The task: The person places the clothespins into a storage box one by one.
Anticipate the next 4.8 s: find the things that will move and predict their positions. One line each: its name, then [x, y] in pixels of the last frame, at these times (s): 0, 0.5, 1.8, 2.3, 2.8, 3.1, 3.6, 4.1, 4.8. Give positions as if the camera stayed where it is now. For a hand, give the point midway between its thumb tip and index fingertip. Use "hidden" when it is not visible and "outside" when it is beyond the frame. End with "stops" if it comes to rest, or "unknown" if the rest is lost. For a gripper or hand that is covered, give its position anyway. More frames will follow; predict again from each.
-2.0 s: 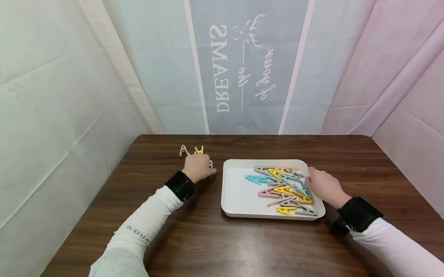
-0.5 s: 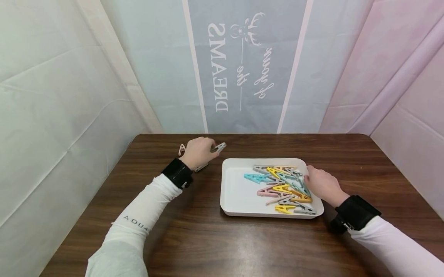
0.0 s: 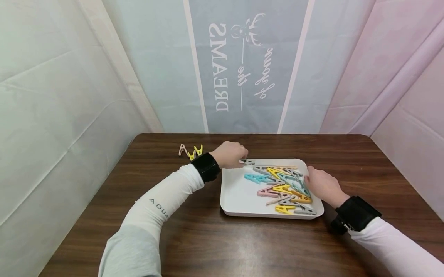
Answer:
gray clothespin: [246, 162] [248, 169] [251, 171] stops
gray clothespin: [201, 166] [201, 166] [201, 166] [201, 166] [202, 165] hidden hidden hidden [222, 150]
left hand: [246, 164] [249, 171] [248, 160] [208, 153] [204, 164] [205, 165] [210, 166] [210, 166] [228, 156]

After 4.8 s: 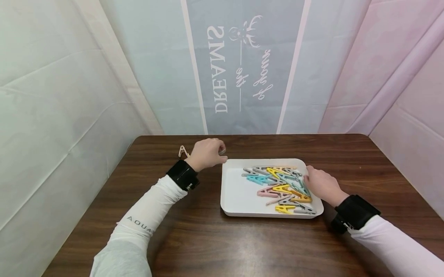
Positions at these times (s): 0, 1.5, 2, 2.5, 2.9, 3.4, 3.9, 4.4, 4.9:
gray clothespin: [222, 151] [253, 185] [258, 188] [257, 189] [252, 187] stops
left hand: [228, 157] [255, 191] [261, 190] [261, 189] [253, 174] [204, 150] [184, 151] [182, 154] [182, 158]

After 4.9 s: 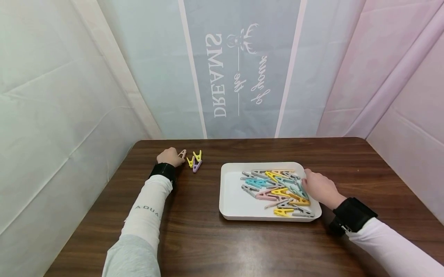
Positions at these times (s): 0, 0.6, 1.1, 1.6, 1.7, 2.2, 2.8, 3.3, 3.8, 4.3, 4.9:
pale pink clothespin: [182, 154] [182, 153] [213, 154] [245, 189] [250, 193] [261, 203] stops
left hand: [181, 162] [182, 158] [212, 158] [243, 192] [245, 197] [257, 205] [259, 206] [245, 180] [197, 156] [193, 159] [192, 159]

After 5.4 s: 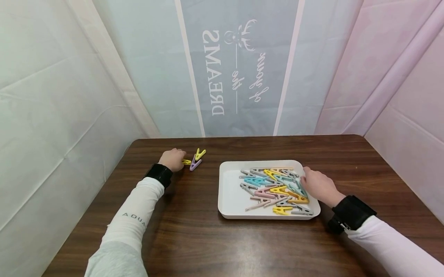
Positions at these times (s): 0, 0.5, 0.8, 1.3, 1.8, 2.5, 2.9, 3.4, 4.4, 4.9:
yellow clothespin: [187, 162] [182, 158] [191, 148] [230, 163] [245, 195] [249, 202] stops
left hand: [183, 162] [182, 160] [191, 151] [230, 166] [245, 199] [249, 206] [250, 207] [233, 178] [199, 163] [197, 163]

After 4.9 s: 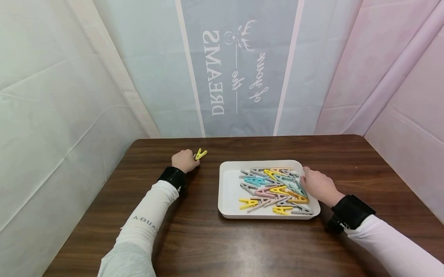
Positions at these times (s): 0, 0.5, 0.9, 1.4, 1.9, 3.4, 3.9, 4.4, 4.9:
purple clothespin: [194, 156] [194, 151] [212, 151] [234, 162] [242, 186] hidden [236, 198] stops
left hand: [197, 163] [197, 158] [216, 158] [239, 170] [247, 195] [245, 195] [219, 152] [204, 153] [204, 155]

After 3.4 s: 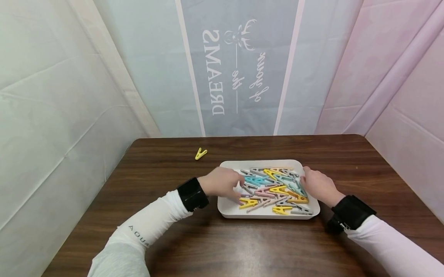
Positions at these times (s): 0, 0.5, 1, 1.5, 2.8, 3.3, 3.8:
yellow clothespin: [201, 154] [201, 152] [202, 151] [203, 151] [232, 167] [239, 182] [240, 182]
left hand: [245, 194] [219, 152] [204, 153] [205, 154] [238, 171] [243, 186] [243, 186]

